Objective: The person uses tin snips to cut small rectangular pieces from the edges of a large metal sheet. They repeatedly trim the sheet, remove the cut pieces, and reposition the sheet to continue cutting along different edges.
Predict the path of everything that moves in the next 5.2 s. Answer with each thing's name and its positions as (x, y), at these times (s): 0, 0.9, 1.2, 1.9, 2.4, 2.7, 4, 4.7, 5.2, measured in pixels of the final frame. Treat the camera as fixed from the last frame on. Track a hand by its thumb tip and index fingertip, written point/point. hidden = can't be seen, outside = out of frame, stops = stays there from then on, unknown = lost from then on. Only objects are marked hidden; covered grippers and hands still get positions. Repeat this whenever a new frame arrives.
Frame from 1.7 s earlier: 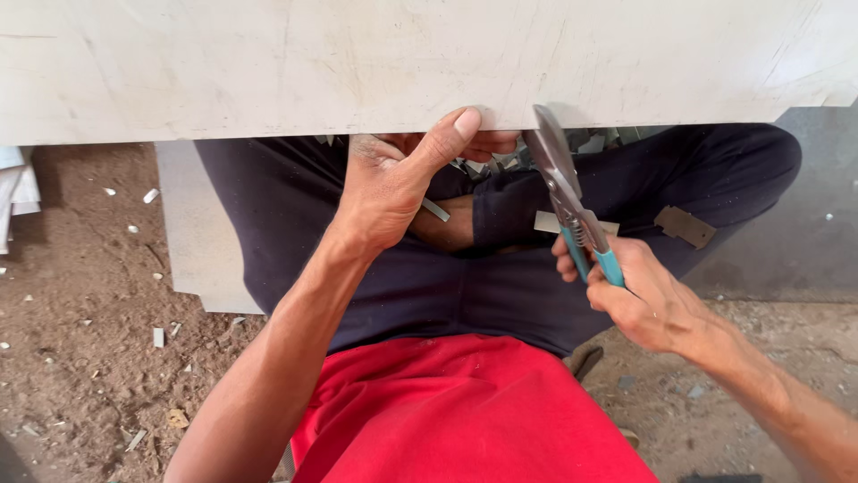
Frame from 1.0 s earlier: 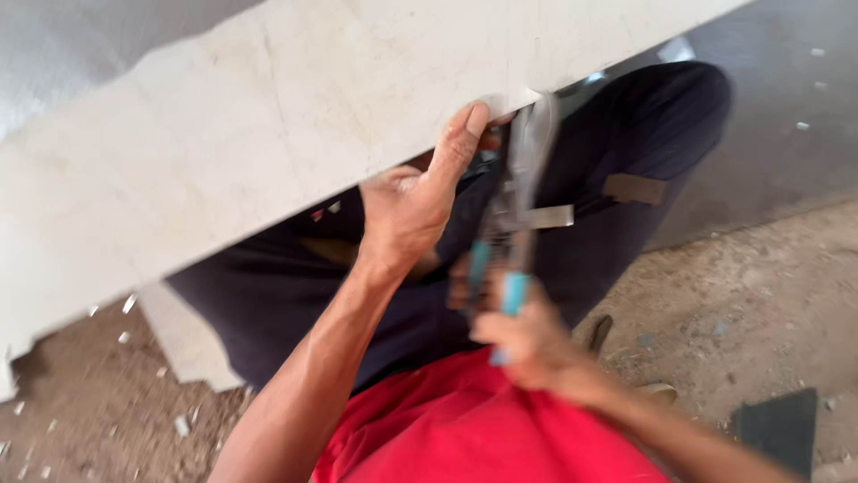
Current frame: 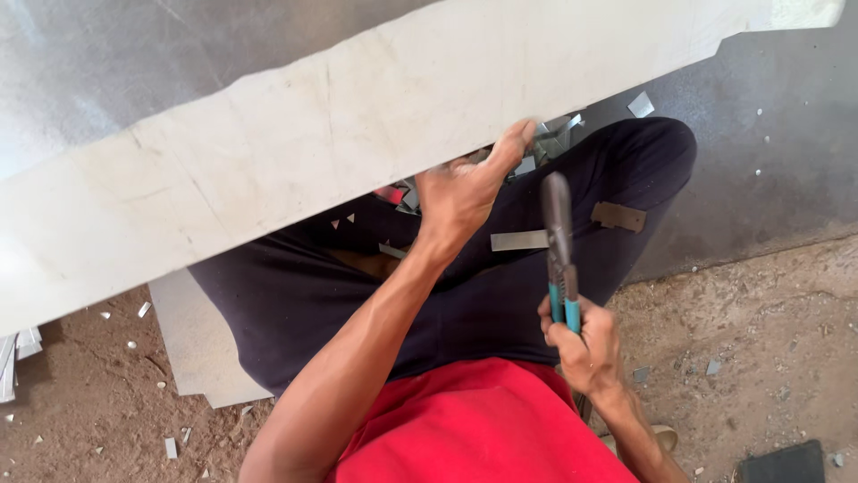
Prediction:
tin snips with teal handles: (560, 262) (539, 207) (604, 191) (423, 228) (429, 206) (429, 242) (510, 340) stops
large metal sheet with a white edge band: (322, 107) (291, 97) (240, 123) (225, 199) (219, 212) (172, 228) (129, 230) (286, 143) (264, 85)
small brown notched metal template: (618, 216) (618, 216) (618, 216) (618, 216) (618, 216) (618, 216) (618, 216) (564, 232) hidden
left hand: (522, 136)/(519, 116) (223, 259)/(229, 204) outside/(31, 333) (242, 276)/(265, 257) (229, 270)/(250, 251) (332, 211)/(334, 193) (194, 334)/(169, 318) (392, 255)/(406, 263) (454, 203)/(465, 211)
right hand: (553, 323)/(541, 316) (545, 266)/(540, 262) (563, 269)/(547, 254) (462, 291)/(439, 272) (455, 249)/(463, 239) (427, 331)/(402, 298) (550, 289)/(555, 267) (554, 227)/(575, 200) (552, 184)/(539, 180)

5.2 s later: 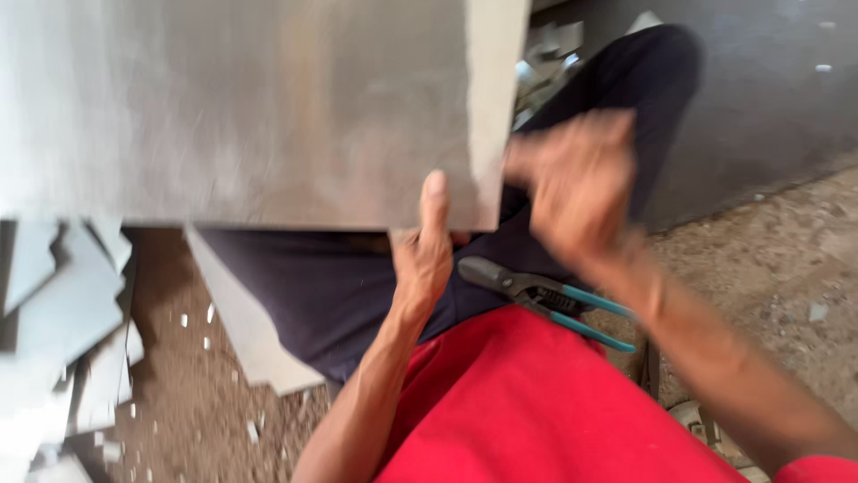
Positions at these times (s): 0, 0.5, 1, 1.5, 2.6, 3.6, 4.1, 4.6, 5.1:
tin snips with teal handles: (534, 293) (534, 293) (534, 293) (534, 293) (557, 213) (498, 270) (382, 245) (383, 242) (392, 218)
large metal sheet with a white edge band: (261, 107) (267, 89) (262, 97) (252, 115) (375, 104) (289, 159) (257, 169) (262, 164) (278, 135)
small rectangular metal offcut: hidden hidden hidden hidden hidden hidden (259, 252) (275, 256) (315, 234)
left hand: (440, 177)/(458, 186) (437, 181)/(453, 193) (451, 187)/(468, 197) (436, 197)/(450, 209) (520, 141)/(524, 136) (222, 225)/(245, 238) (272, 270)/(279, 261) (283, 271)/(298, 275) (322, 254)/(334, 260)
right hand: (524, 140)/(511, 139) (526, 227)/(513, 215) (536, 110)/(529, 108) (526, 219)/(508, 215) (558, 306)/(526, 271) (552, 307)/(521, 292) (440, 290)/(408, 272) (437, 285)/(414, 275) (435, 251)/(439, 251)

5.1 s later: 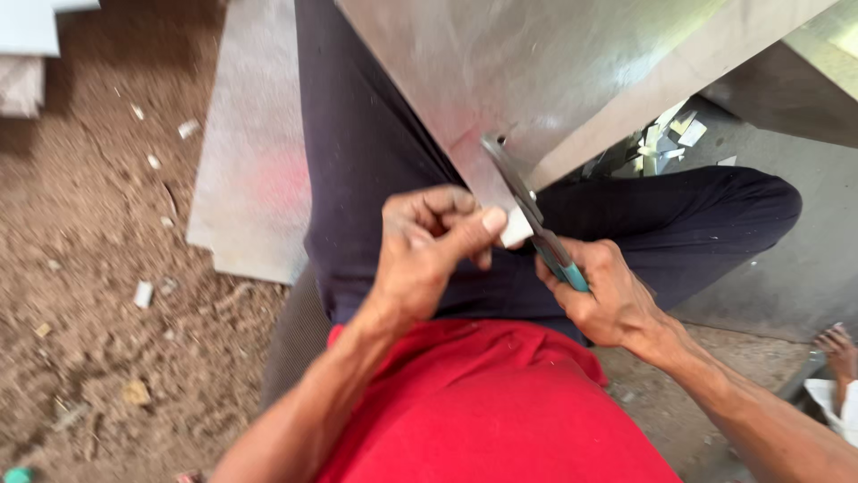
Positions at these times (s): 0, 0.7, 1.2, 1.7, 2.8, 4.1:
tin snips with teal handles: (536, 221) (581, 279) (572, 249) (463, 206) (678, 267) (656, 264)
large metal sheet with a white edge band: (550, 67) (600, 73) (545, 56) (426, 84) (648, 70) (580, 106)
small rectangular metal offcut: (491, 195) (443, 149) hidden hidden hidden hidden
left hand: (489, 222)/(485, 232) (477, 187)/(456, 180) (496, 186)/(478, 208) (310, 210)/(318, 176) (740, 193)/(722, 192) (624, 198)/(612, 189)
right hand: (556, 281)/(552, 280) (594, 336)/(592, 334) (586, 299)/(573, 297) (536, 255)/(494, 228) (602, 345)/(582, 284) (629, 308)/(628, 299)

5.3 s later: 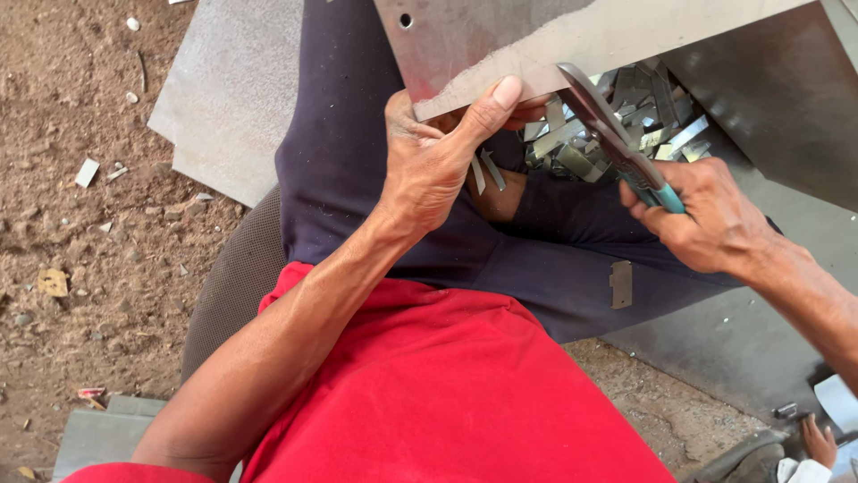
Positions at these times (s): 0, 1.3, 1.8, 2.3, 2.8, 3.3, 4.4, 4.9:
tin snips with teal handles: (619, 145) (607, 154) (547, 181) (549, 195) (546, 199) (618, 349) stops
large metal sheet with a white edge band: (536, 34) (534, 47) (533, 58) (587, 50) (576, 42) (606, 36) (669, 24) outside
left hand: (510, 95)/(517, 86) (518, 96)/(523, 85) (543, 102)/(541, 97) (506, 105)/(506, 88) (535, 114)/(520, 98) (627, 143)/(621, 121) (662, 167)/(655, 138) (610, 299)/(608, 166)
right hand: (651, 216)/(637, 205) (649, 223)/(631, 215) (520, 276)/(509, 241) (560, 273)/(534, 235) (555, 272)/(548, 266) (595, 355)/(609, 358) (563, 216)/(578, 197) (646, 197)/(629, 174)

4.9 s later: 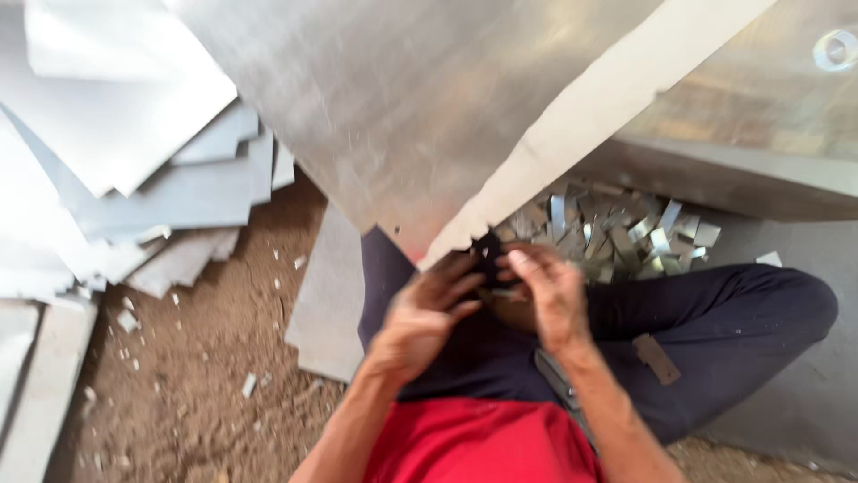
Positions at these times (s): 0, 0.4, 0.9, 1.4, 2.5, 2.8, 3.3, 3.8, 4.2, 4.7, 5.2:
large metal sheet with a white edge band: (442, 87) (491, 71) (526, 55) outside hidden hidden hidden hidden hidden hidden hidden
large shiny metal sheet: (764, 94) (764, 94) (764, 94) (764, 94) outside (680, 35) (665, 103) (719, 106) (692, 117) (710, 168) (676, 185)
small brown notched metal template: (656, 358) (656, 358) (656, 358) (656, 358) (656, 358) (656, 358) hidden hidden hidden (825, 348) (835, 346)
left hand: (450, 313)/(453, 246) (370, 200)/(371, 183) (324, 141)/(330, 162) outside (557, 29)/outside (641, 196)/(686, 103) (680, 207)/(799, 202) (774, 209)/outside (760, 220)/outside (696, 254)/(806, 270) (733, 270)/(824, 272)
right hand: (513, 253)/(502, 245) (496, 299)/(489, 289) (618, 299)/(611, 296) outside (700, 111)/(735, 79) (740, 266)/(748, 251) (733, 310)/(740, 292) (662, 184)/(687, 153) (628, 240)/(664, 207) (840, 363)/outside (775, 307)/(782, 301)

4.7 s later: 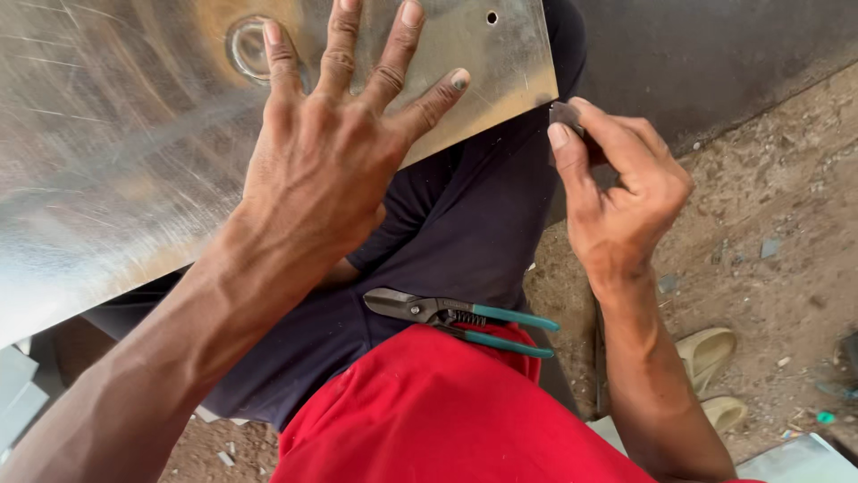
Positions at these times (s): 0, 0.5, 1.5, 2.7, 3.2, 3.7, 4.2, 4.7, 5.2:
tin snips with teal handles: (449, 313) (449, 313) (449, 313) (401, 247) (327, 268) (381, 247) (442, 260) (460, 250) (449, 242)
large shiny metal sheet: (214, 127) (239, 164) (233, 162) (208, 259) (187, 289) (261, 246) (217, 224) (265, 213) (254, 214)
small brown notched metal template: (567, 121) (563, 133) hidden (444, 158) stops
left hand: (370, 164)/(460, 91) (403, 158)/(469, 85) (407, 172)/(472, 100) (241, 352)/(246, 337) (210, 371)/(228, 349) (166, 382)/(176, 352) (291, 233)/(318, 217) (312, 216)/(326, 192) (330, 233)/(340, 213)
right hand: (569, 151)/(583, 132) (453, 178)/(456, 162) (532, 153)/(540, 132) (457, 312)/(417, 291) (367, 325)/(347, 297) (415, 281)/(414, 275) (429, 364)/(401, 319) (423, 332)/(404, 308) (406, 315)/(396, 302)

